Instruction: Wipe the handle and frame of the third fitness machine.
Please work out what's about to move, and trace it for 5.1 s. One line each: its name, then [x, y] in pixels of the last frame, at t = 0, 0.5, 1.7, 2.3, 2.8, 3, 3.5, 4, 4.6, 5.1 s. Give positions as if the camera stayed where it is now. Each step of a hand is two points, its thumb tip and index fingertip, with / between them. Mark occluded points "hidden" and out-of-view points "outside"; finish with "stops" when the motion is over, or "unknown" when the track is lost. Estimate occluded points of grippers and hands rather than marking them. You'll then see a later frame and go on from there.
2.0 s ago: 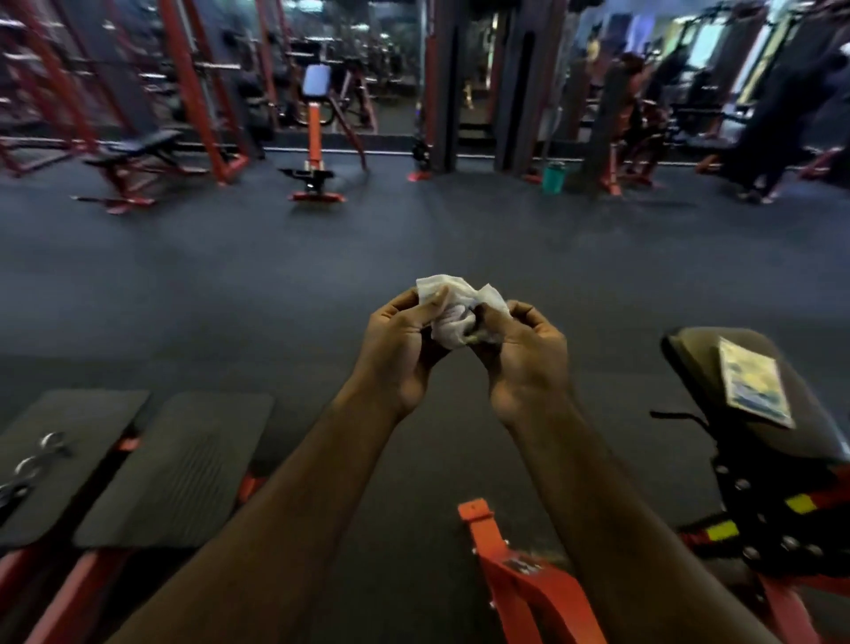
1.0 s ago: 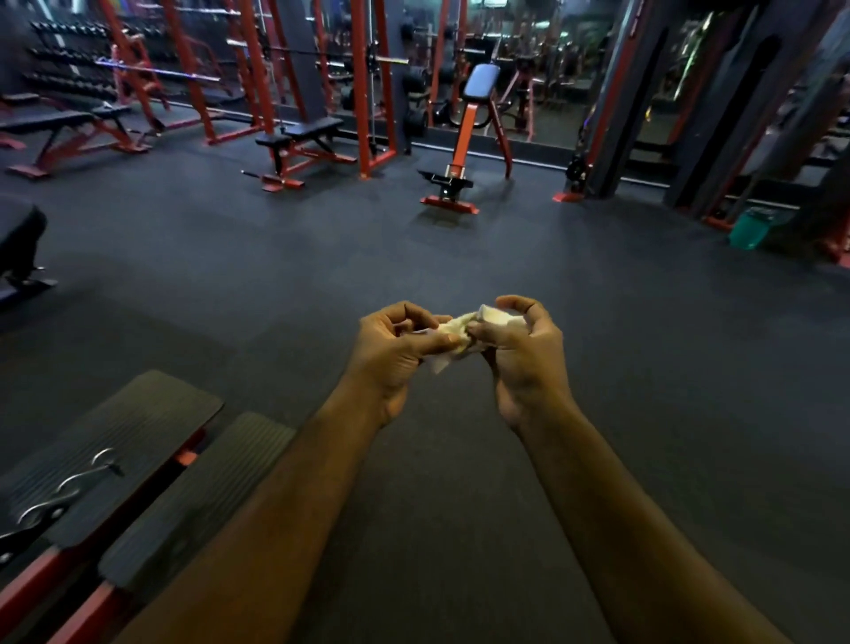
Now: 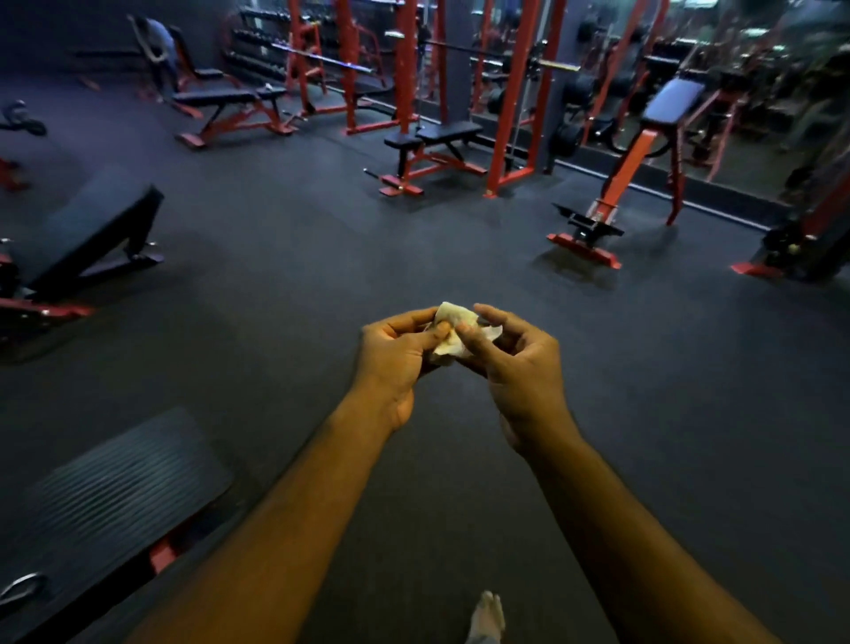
white cleaning wipe: [458, 329] [363, 201] [117, 114] [2, 126] outside outside outside outside outside [11, 304]
left hand: [441, 323]/[443, 308] [355, 206]/[345, 198] [106, 116]/[102, 118] outside outside outside outside outside outside outside
right hand: [460, 321]/[470, 304] [363, 190]/[360, 192] [114, 106]/[111, 106] outside outside outside outside outside outside [14, 302]/[10, 307]

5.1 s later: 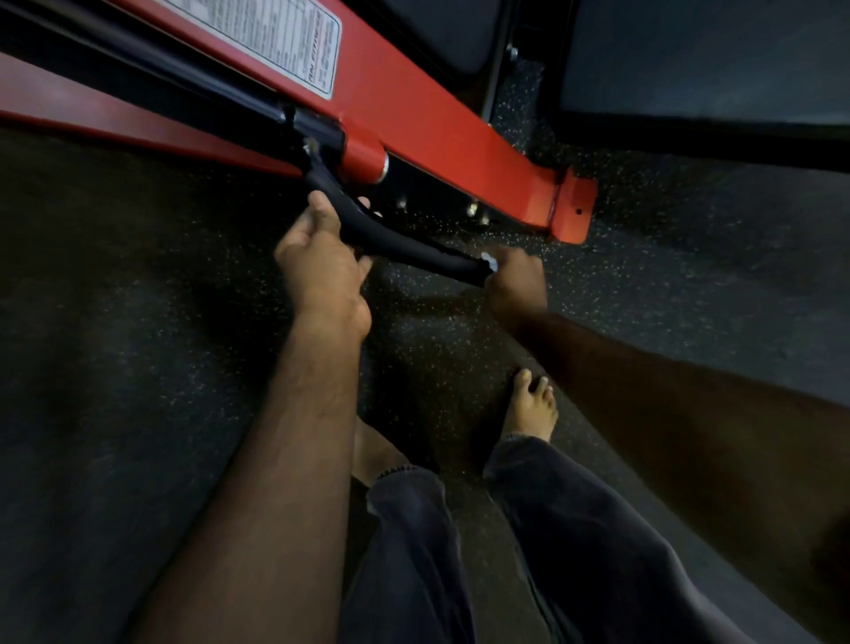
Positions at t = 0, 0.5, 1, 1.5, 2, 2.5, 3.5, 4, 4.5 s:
white cleaning wipe: [490, 263] [512, 277] [507, 276] [501, 271] [495, 278] [503, 283] [473, 272] [377, 266] [335, 251]
left hand: [322, 197]/[348, 192] [325, 196]/[351, 193] [325, 198]/[346, 198] [324, 199]/[348, 198] [323, 198]/[344, 198] [362, 224]/[355, 214] [343, 248]/[350, 228] [353, 277]/[391, 245] [365, 284]/[419, 256]
right hand: [500, 272]/[480, 264] [513, 287]/[498, 263] [524, 305]/[504, 263] [506, 289]/[503, 254] [506, 270]/[496, 277] [486, 284]/[488, 283] [461, 269]/[450, 271] [378, 243]/[362, 234] [329, 206]/[329, 205]

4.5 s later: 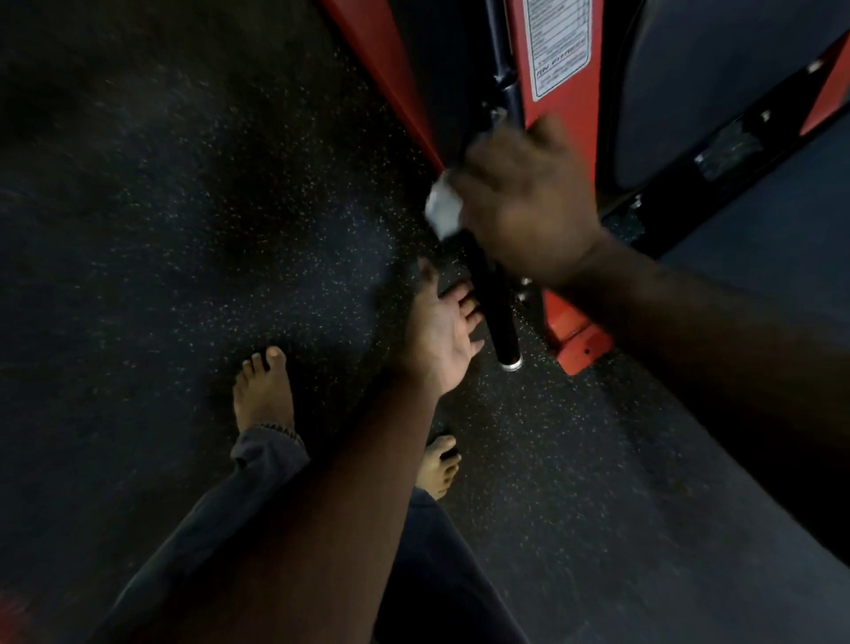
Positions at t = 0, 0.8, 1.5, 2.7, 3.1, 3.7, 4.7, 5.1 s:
white cleaning wipe: [444, 207] [478, 227] [423, 167] hidden hidden hidden hidden [504, 260]
left hand: [424, 255]/[473, 274] [411, 193]/[482, 193] [384, 186]/[443, 189] [462, 214]/[456, 205] [464, 209]/[454, 208] [470, 210]/[454, 214] [446, 222]/[463, 234] [443, 221]/[467, 245]
right hand: [477, 169]/[474, 169] [489, 229]/[489, 207] [426, 136]/[451, 149] [516, 189]/[477, 238] [514, 204]/[488, 246] [515, 187]/[481, 239] [503, 242]/[486, 193] [515, 265]/[490, 251]

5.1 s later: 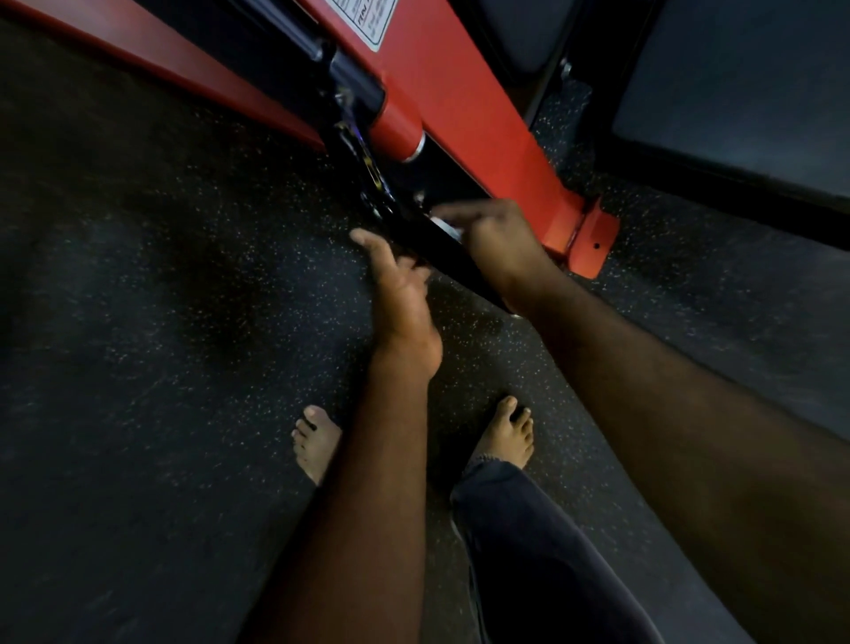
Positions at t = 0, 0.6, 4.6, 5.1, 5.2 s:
left hand: [361, 232]/[407, 231] [339, 234]/[395, 226] unknown
right hand: [461, 226]/[429, 227] [429, 206]/[408, 230] unknown

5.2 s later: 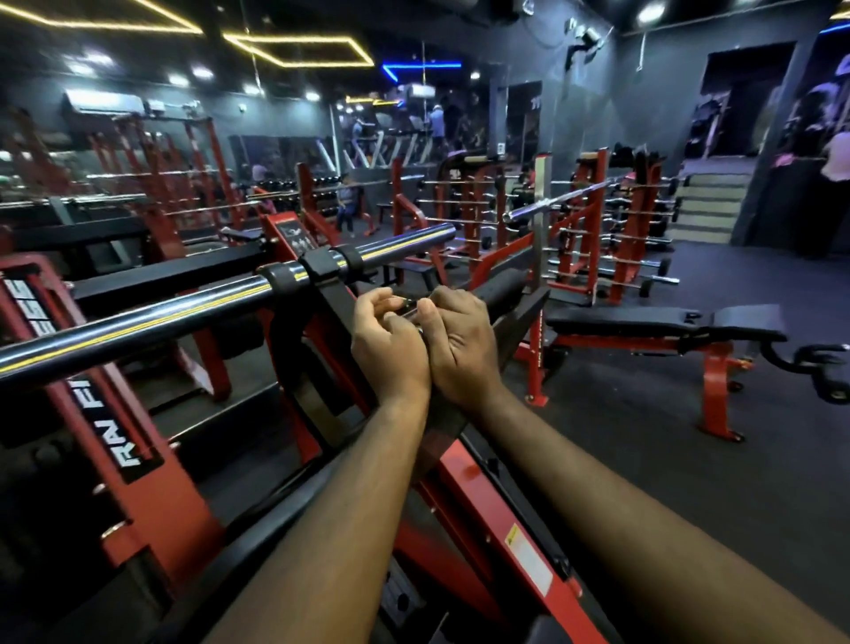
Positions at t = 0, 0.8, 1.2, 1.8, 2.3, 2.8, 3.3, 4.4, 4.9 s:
white cleaning wipe: [444, 299] [478, 280] [495, 292] [484, 284] [452, 299] [454, 291] [491, 306] hidden hidden
left hand: [389, 321]/[397, 298] [418, 273]/[434, 285] [415, 266]/[432, 285] [415, 269]/[439, 296] [412, 266]/[429, 292] [475, 319]/[450, 314] [473, 328]/[471, 298] [491, 303]/[492, 289] unknown
right hand: [423, 302]/[408, 329] [505, 309]/[478, 278] [506, 289]/[489, 276] [494, 292]/[476, 275] [439, 285]/[434, 290] [468, 287]/[462, 289] [492, 279]/[488, 278] [484, 289]/[482, 299] unknown

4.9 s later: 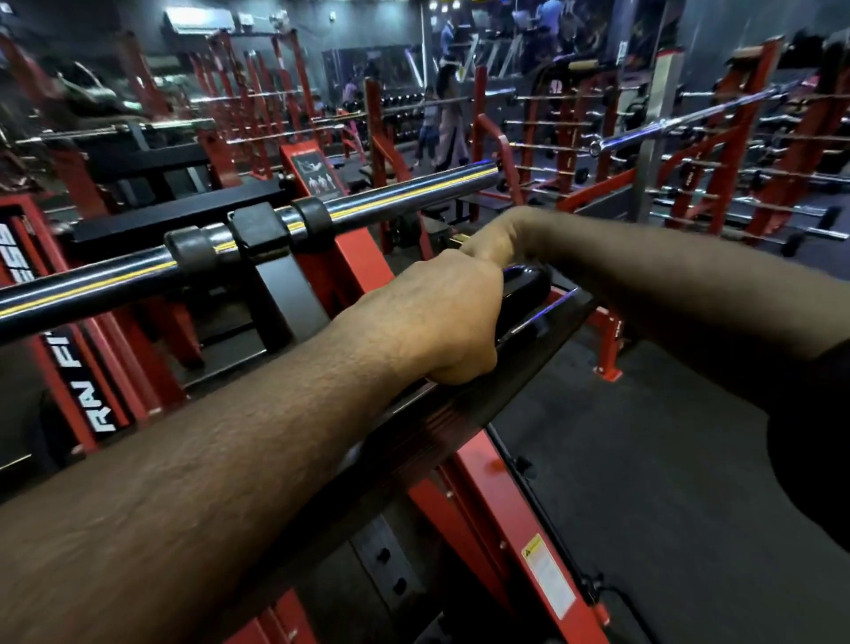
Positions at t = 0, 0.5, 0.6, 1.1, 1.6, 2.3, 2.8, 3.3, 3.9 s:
white cleaning wipe: hidden [547, 264] [552, 267] [555, 292] [567, 302] [506, 317] [418, 392] [301, 446] [374, 411]

